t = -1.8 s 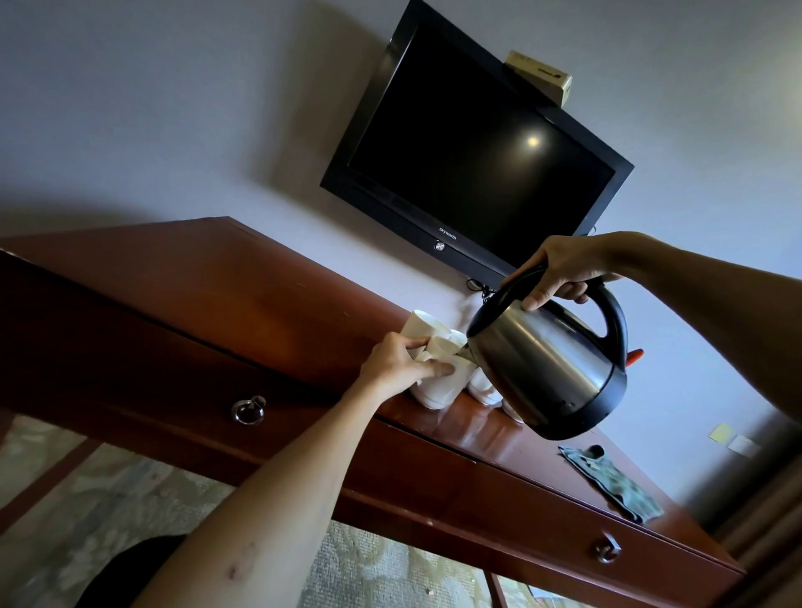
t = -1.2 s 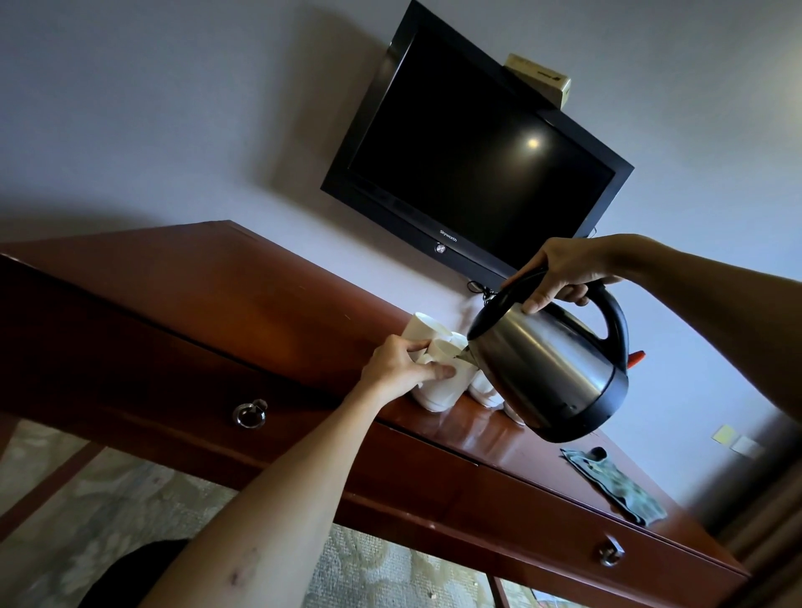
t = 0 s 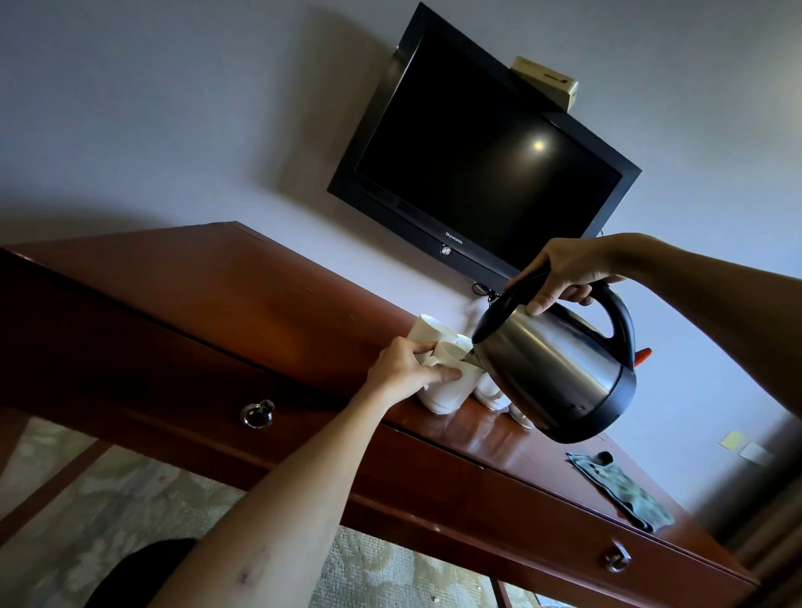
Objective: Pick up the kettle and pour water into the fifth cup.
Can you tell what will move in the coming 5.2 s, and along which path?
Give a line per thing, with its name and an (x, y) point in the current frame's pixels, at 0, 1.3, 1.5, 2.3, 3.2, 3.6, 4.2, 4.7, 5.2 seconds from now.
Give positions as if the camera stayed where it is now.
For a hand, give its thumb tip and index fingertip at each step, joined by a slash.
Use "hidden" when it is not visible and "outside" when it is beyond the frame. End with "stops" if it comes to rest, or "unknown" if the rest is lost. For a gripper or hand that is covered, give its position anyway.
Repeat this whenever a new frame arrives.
steel electric kettle: (555, 361) (553, 358) (552, 357) (552, 356) (556, 344) (573, 330) (582, 324) stops
right hand: (534, 315)/(511, 301) (532, 314)/(507, 299) (530, 313)/(507, 297) (528, 311)/(506, 297) (534, 301)/(509, 286) (545, 289)/(514, 271) (550, 285)/(518, 266) stops

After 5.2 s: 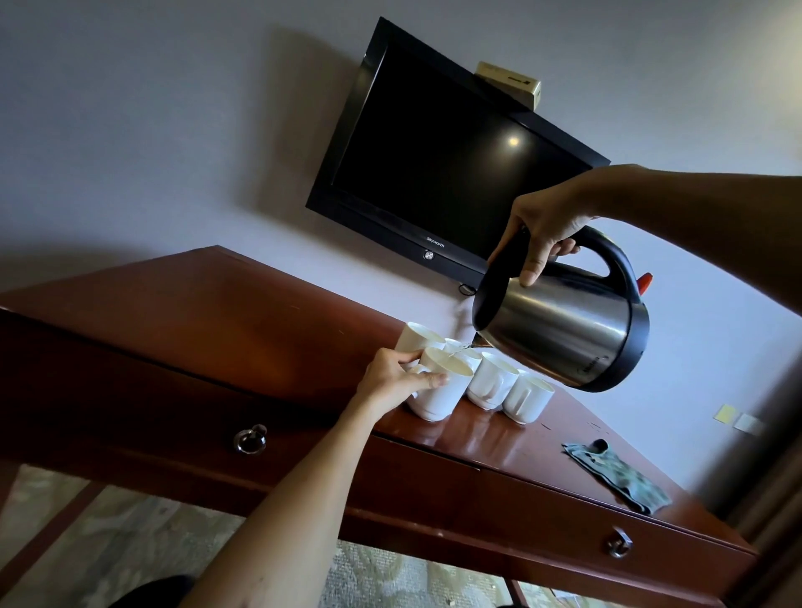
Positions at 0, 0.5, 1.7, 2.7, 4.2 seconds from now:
steel electric kettle: (561, 316) (553, 322) (543, 326) (540, 317) (543, 317)
right hand: (527, 283)/(491, 266) (518, 291)/(482, 274) (512, 296)/(475, 276) (509, 295)/(470, 277) (513, 296)/(479, 281)

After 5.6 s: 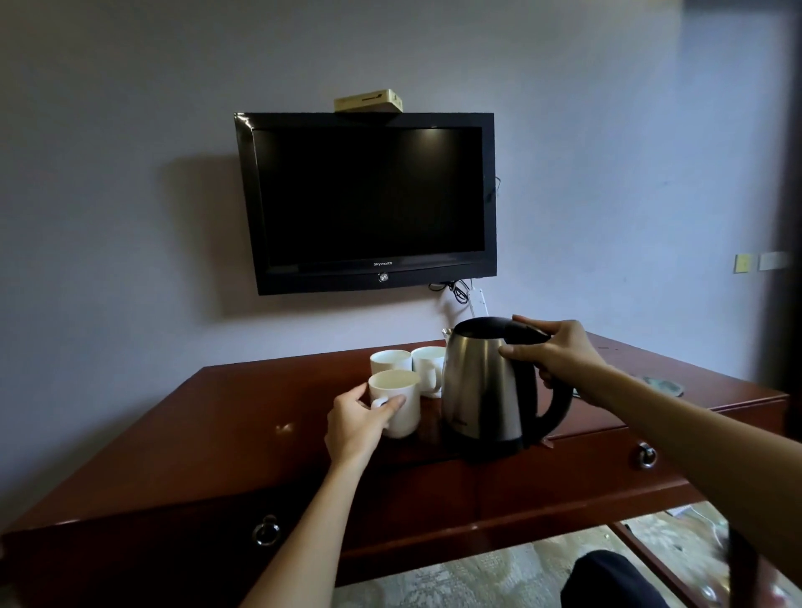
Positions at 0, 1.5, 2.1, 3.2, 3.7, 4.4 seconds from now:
steel electric kettle: (494, 386) (482, 392) stops
white ceramic cup: (395, 401) (348, 383) (350, 378) (354, 389) stops
left hand: (401, 395)/(380, 395) (363, 377)/(328, 386) (368, 373)/(335, 386) (386, 346)/(360, 320) (399, 358)/(382, 325) (399, 364)/(388, 334)
right hand: (502, 349)/(512, 317) (485, 354)/(497, 321) stops

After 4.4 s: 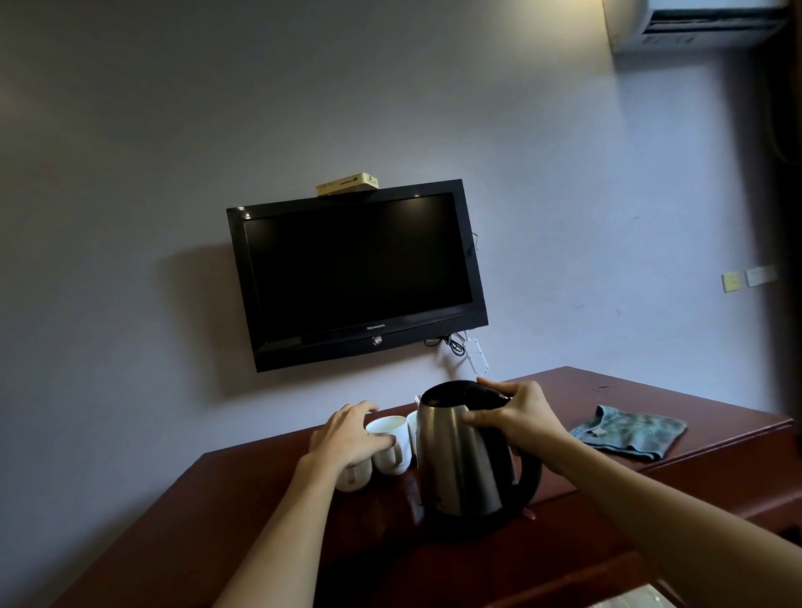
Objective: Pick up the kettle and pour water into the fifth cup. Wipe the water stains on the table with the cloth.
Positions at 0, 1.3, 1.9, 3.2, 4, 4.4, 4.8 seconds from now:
steel electric kettle: (469, 455) (529, 341) (566, 347) (561, 358) stops
blue-green cloth: (632, 432) (632, 432) (632, 432) (633, 431) (527, 482) (414, 511) (295, 542)
left hand: (389, 435)/(377, 404) (473, 342)/(464, 327) (544, 346)/(539, 339) (599, 441)/(596, 435) (490, 489)/(485, 479) (374, 520)/(378, 508) (254, 559)/(255, 544)
right hand: (463, 420)/(477, 381) (544, 299)/(549, 284) (563, 320)/(575, 306) (599, 433)/(604, 418) (485, 481)/(491, 459) (374, 517)/(384, 488) (250, 564)/(262, 530)

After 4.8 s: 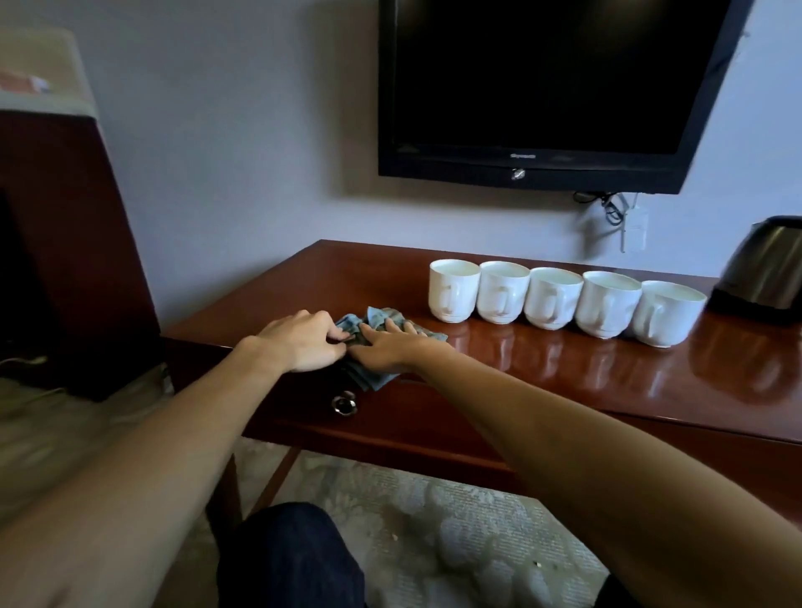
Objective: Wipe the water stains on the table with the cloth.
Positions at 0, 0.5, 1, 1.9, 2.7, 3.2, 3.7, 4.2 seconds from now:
blue-green cloth: (382, 343) (333, 292) (358, 262) (666, 310) outside (741, 344) (526, 289) (338, 273)
left hand: (344, 342)/(348, 329) (307, 292)/(309, 283) (353, 265)/(348, 262) (653, 309)/(641, 302) (783, 339)/(778, 331) (697, 324)/(693, 320) (507, 285)/(502, 277) (311, 279)/(312, 269)
right hand: (341, 344)/(356, 320) (309, 304)/(322, 288) (353, 268)/(361, 253) (649, 294)/(661, 288) (786, 339)/outside (705, 328)/(719, 312) (509, 293)/(513, 271) (321, 285)/(324, 263)

